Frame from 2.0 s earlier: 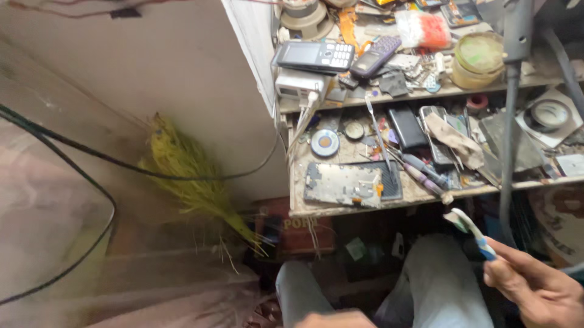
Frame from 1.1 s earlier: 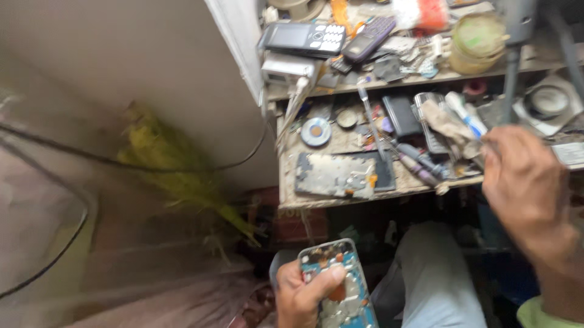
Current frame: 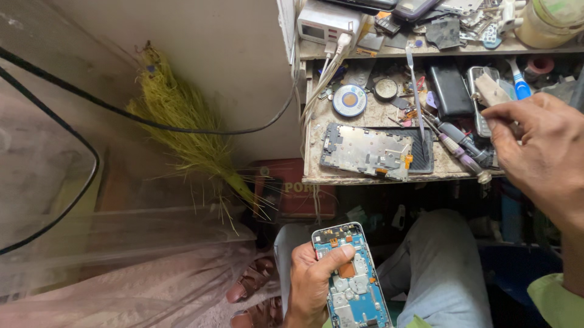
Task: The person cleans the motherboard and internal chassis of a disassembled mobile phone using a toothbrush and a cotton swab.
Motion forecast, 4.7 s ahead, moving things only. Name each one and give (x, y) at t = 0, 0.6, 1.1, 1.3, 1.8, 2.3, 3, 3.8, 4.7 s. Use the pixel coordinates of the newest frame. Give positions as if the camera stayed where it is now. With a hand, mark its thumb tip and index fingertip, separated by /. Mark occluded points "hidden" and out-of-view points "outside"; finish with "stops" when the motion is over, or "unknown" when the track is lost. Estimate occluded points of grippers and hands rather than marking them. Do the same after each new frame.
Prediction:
opened phone with blue motherboard: (351, 280) (348, 282) (344, 283) (341, 285) (338, 285) (336, 285) (339, 286) (342, 279) (345, 280)
orange cotton swab: hidden hidden hidden hidden hidden (487, 125) (524, 104) (535, 89) (533, 86)
red rubber band: hidden hidden hidden hidden hidden (493, 135) (517, 112) (505, 123) (505, 123)
left hand: (348, 251)/(355, 253) (347, 258)/(350, 257) (343, 257)/(345, 260) (339, 259)/(341, 262) (336, 258)/(338, 261) (334, 258)/(339, 260) (335, 257)/(338, 265) (338, 250)/(341, 254) (340, 249)/(346, 248)
right hand: (492, 118)/(487, 108) (467, 130)/(471, 124) (464, 126)/(468, 123) (467, 130)/(469, 125) (464, 137)/(474, 129) (498, 141)/(520, 135) (542, 101)/(534, 74) (557, 67)/(547, 76) (545, 61)/(534, 71)

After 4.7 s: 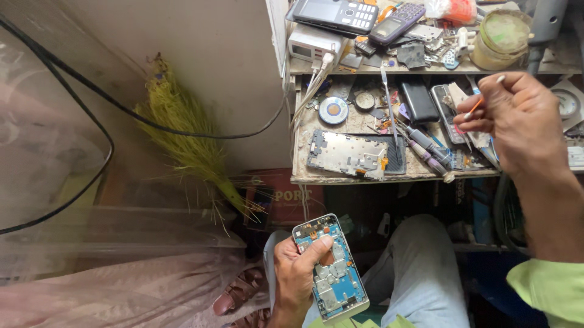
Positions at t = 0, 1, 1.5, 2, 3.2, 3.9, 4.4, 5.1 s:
opened phone with blue motherboard: (330, 268) (347, 277) (348, 287) (337, 280) (340, 270) (320, 202) (330, 203) (315, 271)
orange cotton swab: (482, 98) (436, 237) (441, 250) (417, 246) (373, 213) hidden hidden (349, 225)
left hand: (326, 240)/(331, 239) (346, 249)/(347, 246) (345, 256)/(347, 253) (332, 252)/(336, 250) (338, 243)/(338, 246) (326, 222)/(327, 219) (332, 228)/(334, 225) (314, 244)/(315, 240)
right hand: (488, 77)/(482, 86) (437, 251)/(436, 240) (446, 264)/(439, 255) (426, 257)/(418, 246) (382, 232)/(371, 207) (290, 231)/(281, 210) (290, 235)/(283, 217) (343, 234)/(342, 222)

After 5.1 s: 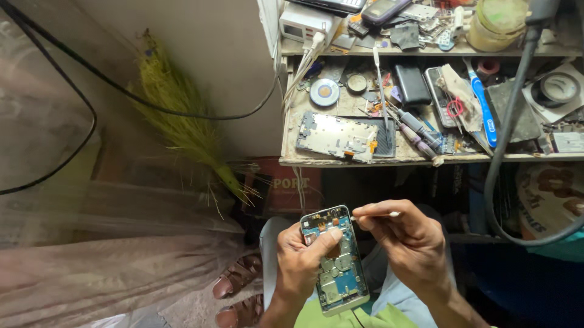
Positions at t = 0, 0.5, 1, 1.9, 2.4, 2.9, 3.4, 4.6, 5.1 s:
opened phone with blue motherboard: (335, 260) (349, 267) (348, 268) (345, 268) (346, 270) (341, 270) (340, 271) (342, 278) (339, 278)
orange cotton swab: (374, 216) (384, 216) (381, 216) (380, 213) (380, 212) (389, 209) (383, 226) (369, 228) (395, 210)
left hand: (336, 233)/(337, 230) (352, 241)/(351, 244) (350, 240)/(348, 245) (346, 239)/(350, 236) (348, 240)/(351, 230) (341, 241)/(341, 247) (341, 246)/(342, 250) (343, 250)/(345, 255) (339, 252)/(341, 257)
right hand: (367, 225)/(367, 212) (365, 230)/(366, 221) (360, 228)/(363, 220) (363, 227)/(367, 217) (360, 228)/(361, 220) (383, 220)/(386, 209) (385, 230)/(384, 224) (366, 234)/(368, 225) (386, 213)/(390, 202)

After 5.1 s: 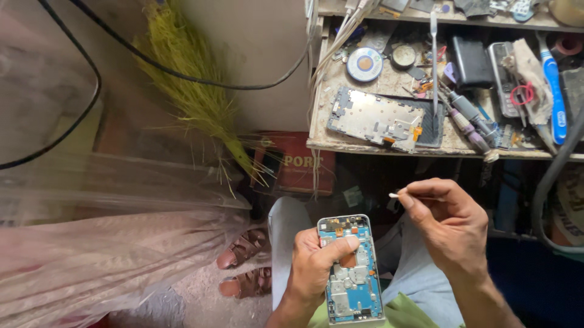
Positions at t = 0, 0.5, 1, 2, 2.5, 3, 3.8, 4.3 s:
opened phone with blue motherboard: (351, 271) (339, 262) (353, 270) (303, 201) (304, 178) (310, 167) (364, 111) (375, 119)
metal-backed phone display panel: (374, 119) (374, 119) (374, 119) (374, 119) (376, 122) (380, 104) (491, 93) (470, 132)
orange cotton swab: (416, 197) (426, 206) hidden hidden hidden hidden hidden hidden
left hand: (351, 242)/(353, 248) (338, 233)/(341, 234) (355, 241)/(356, 238) (288, 178)/(293, 172) (284, 172)/(288, 160) (287, 163)/(290, 151) (358, 111)/(310, 90) (370, 124)/(320, 84)
right hand: (406, 199)/(411, 188) (432, 209)/(423, 193) (359, 230)/(357, 232) (395, 158)/(411, 86) (399, 157)/(401, 93) (420, 121)/(412, 91) (544, 111)/(560, 83) (524, 155)/(533, 129)

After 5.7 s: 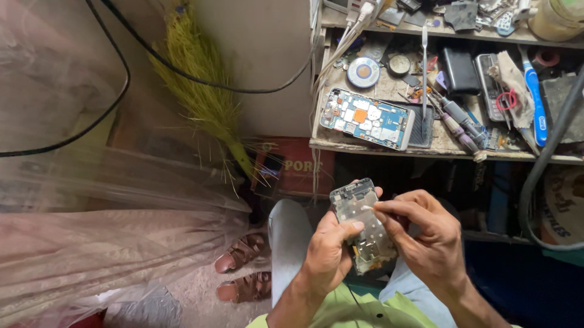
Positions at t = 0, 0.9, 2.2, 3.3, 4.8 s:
blue and white toothbrush: (535, 95) (535, 95) hidden (351, 204) (331, 214)
metal-backed phone display panel: (363, 226) (350, 229) (330, 207) (319, 206) (311, 201)
orange cotton swab: (384, 212) (437, 141) (439, 125) stops
left hand: (358, 226)/(364, 187) (350, 228)/(346, 185) (282, 181)/(324, 159) (271, 189)/(306, 153) (273, 190)/(302, 151)
right hand: (382, 218)/(380, 207) (435, 143)/(441, 142) unknown

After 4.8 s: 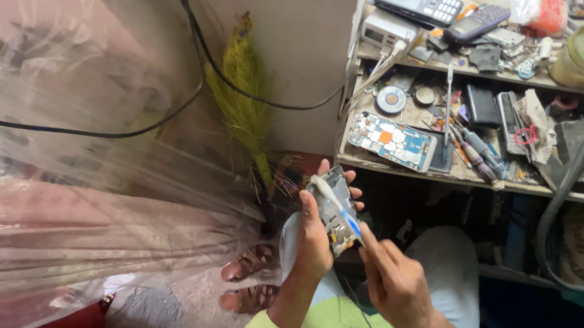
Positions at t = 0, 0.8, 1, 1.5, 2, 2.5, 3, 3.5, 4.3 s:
blue and white toothbrush: (352, 224) (378, 230) (355, 220) (355, 234) (370, 265) (377, 248) (374, 234) (381, 234) (354, 198)
metal-backed phone display panel: (334, 210) (333, 213) (335, 215) (327, 210) (314, 197) (307, 196) (317, 200) (305, 195) (316, 208)
left hand: (300, 195)/(328, 163) (292, 190)/(325, 163) (296, 191)/(327, 163) (289, 188)/(319, 160) (268, 178)/(298, 147) (262, 178)/(291, 147) (267, 179)/(298, 149) (259, 177)/(286, 149) (271, 191)/(307, 185)
right hand: (365, 251)/(363, 222) (392, 265)/(390, 233) (371, 250)/(366, 220) (374, 261)/(369, 232) (389, 284)/(384, 253) (388, 282)/(381, 257) (388, 261)/(386, 234) (393, 261)/(393, 233) (349, 219)/(348, 203)

